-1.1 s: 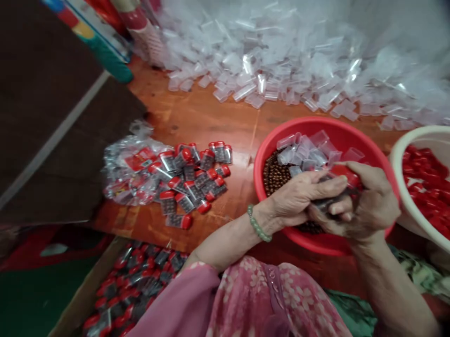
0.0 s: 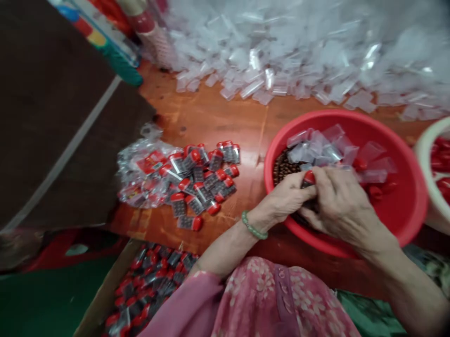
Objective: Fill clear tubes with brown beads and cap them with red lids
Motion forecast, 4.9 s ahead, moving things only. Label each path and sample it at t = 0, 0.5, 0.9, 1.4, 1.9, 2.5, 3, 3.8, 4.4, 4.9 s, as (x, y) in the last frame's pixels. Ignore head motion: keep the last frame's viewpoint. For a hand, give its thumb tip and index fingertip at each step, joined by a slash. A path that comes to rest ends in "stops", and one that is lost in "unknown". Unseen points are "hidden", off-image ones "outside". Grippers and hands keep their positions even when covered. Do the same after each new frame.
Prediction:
bead-filled clear tube with red lid: (309, 185) (251, 172) (190, 161) (193, 158) stops
clear plastic tube: hidden hidden hidden (309, 171) (285, 187) (300, 180) (313, 175) (294, 193) (311, 174) (313, 164)
left hand: (342, 186)/(336, 188) (267, 170)/(265, 170) (199, 170)/(188, 153) (281, 169)/(286, 148) (276, 168)/(286, 149) (283, 177)/(292, 151) (299, 183)/(304, 149) (296, 175)/(292, 144) (310, 184)/(312, 152) (320, 175)/(322, 153)
right hand: (299, 200)/(309, 170) (327, 173)/(325, 153) (307, 159)/(300, 150) (314, 193)/(306, 188) (294, 195)/(285, 196) (301, 196)/(292, 168) (311, 186)/(302, 164) (298, 201)/(286, 193) (314, 185)/(303, 166) (318, 178)/(307, 154)

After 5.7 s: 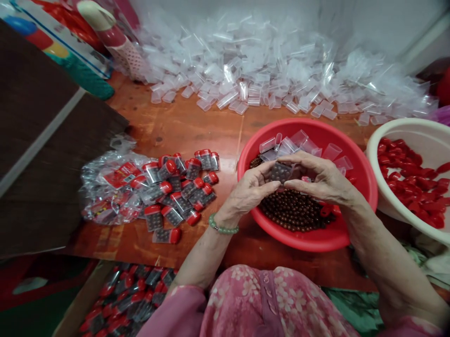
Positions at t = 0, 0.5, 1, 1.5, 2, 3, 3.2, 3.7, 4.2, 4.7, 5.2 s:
clear plastic tube: (281, 172) (282, 177) (281, 179) (281, 178) (280, 177) (277, 176) (280, 180) (284, 184) (281, 181) (277, 175) (282, 179)
left hand: (288, 185)/(291, 162) (290, 186)/(301, 171) (290, 191)/(301, 174) (288, 198)/(299, 170) (290, 198)/(296, 176) (287, 189)/(295, 176) (289, 193)/(295, 180) (290, 198)/(295, 190) (293, 189)/(291, 181) (288, 185)/(287, 178) (293, 191)/(293, 177)
right hand: (284, 184)/(276, 162) (282, 187)/(286, 172) (279, 192)/(289, 174) (284, 190)/(283, 167) (283, 195)/(287, 169) (289, 175)/(285, 168) (290, 174)/(283, 169) (288, 179)/(284, 178) (307, 177)/(301, 173) (305, 186)/(312, 180) (334, 210)/(325, 208)

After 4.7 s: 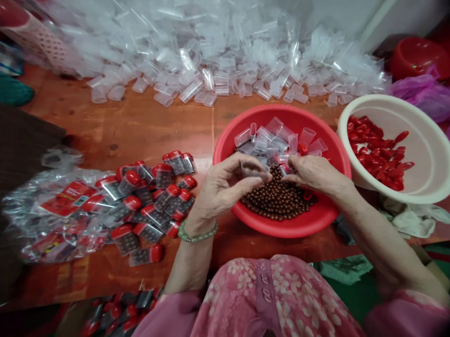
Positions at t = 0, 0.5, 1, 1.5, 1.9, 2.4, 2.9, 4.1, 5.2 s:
red lid: hidden hidden (301, 162) (278, 160) (268, 167) (258, 164) (252, 158) stops
left hand: (266, 179)/(264, 171) (272, 184)/(272, 169) (266, 183)/(265, 162) (270, 179)/(270, 170) (269, 180)/(269, 183) (266, 176)/(264, 177) (258, 161)/(260, 171) (255, 161)/(261, 166) (269, 174)/(262, 173)
right hand: (286, 174)/(292, 167) (316, 192)/(307, 191) (298, 168)/(295, 164) (279, 151)/(273, 154) (266, 157)/(265, 166) (265, 170)/(251, 154) (262, 165)/(250, 153) (261, 160)/(274, 144) (254, 163)/(250, 159)

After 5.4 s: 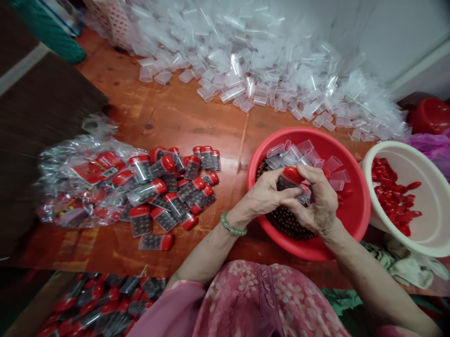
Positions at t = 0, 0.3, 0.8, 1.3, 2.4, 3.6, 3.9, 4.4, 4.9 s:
clear plastic tube: (287, 183) (292, 183) (287, 181) (287, 180) (286, 178) (288, 201) (239, 194) (203, 196) (170, 198)
red lid: (292, 174) (297, 175) (292, 172) (292, 171) (290, 170) (287, 190) (241, 188) (207, 188) (177, 187)
clear plastic tube: hidden hidden hidden hidden hidden hidden hidden (302, 193) (303, 183)
left hand: (313, 193)/(300, 187) (317, 193)/(305, 190) (310, 189)/(298, 187) (302, 189)/(299, 186) (313, 185)/(299, 185) (282, 182)/(292, 190) (231, 180)/(244, 183) (219, 177)/(220, 167) (281, 182)/(284, 181)
right hand: (281, 198)/(293, 171) (290, 190)/(293, 169) (291, 174)/(294, 171) (290, 172)/(293, 170) (275, 198)/(290, 159) (281, 212)/(288, 189) (289, 197)/(287, 169) (307, 197)/(299, 189) (297, 192)/(294, 181)

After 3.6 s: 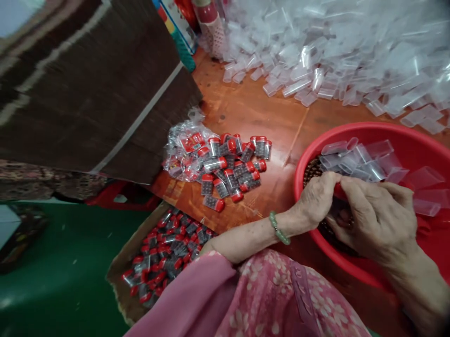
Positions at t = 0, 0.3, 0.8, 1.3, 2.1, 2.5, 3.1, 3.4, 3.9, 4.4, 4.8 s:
clear plastic tube: (339, 200) (284, 180) (251, 175) (226, 171) stops
red lid: (340, 189) (287, 175) (256, 169) (232, 164) stops
clear plastic tube: hidden hidden (360, 202) (365, 189) hidden hidden (359, 197) (358, 199) (351, 198) (345, 203) (340, 184)
left hand: (336, 178)/(347, 190) (282, 162)/(292, 170) (271, 159)/(273, 150) (334, 178)/(339, 179) (336, 180)/(339, 181) (334, 178)/(338, 179) (351, 212)/(367, 173) (367, 219)/(374, 181) (372, 215)/(378, 188) (358, 223)/(364, 184) (371, 196)/(355, 188)
right hand: (327, 209)/(344, 180) (341, 196)/(348, 162) (366, 208)/(357, 197) (354, 198)/(352, 184) (348, 207)/(339, 207) (326, 209)/(314, 197) (354, 206)/(341, 186) (360, 211)/(343, 189) (361, 210)/(347, 198) (361, 213)/(356, 214) (364, 218)/(359, 218)

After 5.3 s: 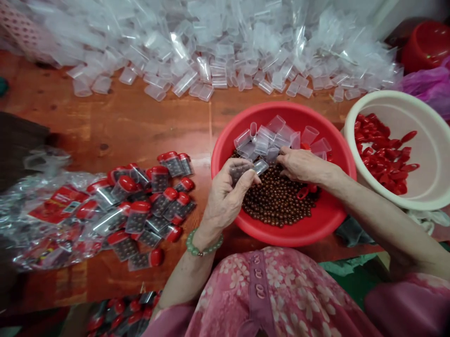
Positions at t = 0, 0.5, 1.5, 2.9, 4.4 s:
clear plastic tube: (241, 173) (249, 176) (254, 183) (240, 174) (244, 178)
red lid: hidden hidden (308, 155) (272, 178) (247, 167)
left hand: (257, 170)/(252, 169) (260, 175)/(261, 171) (267, 184)/(265, 176) (258, 181)/(255, 174) (263, 184)/(263, 189)
right hand: (284, 172)/(281, 168) (283, 171)/(280, 159) (305, 176)/(303, 180) (268, 189)/(258, 157) (246, 196)/(238, 152)

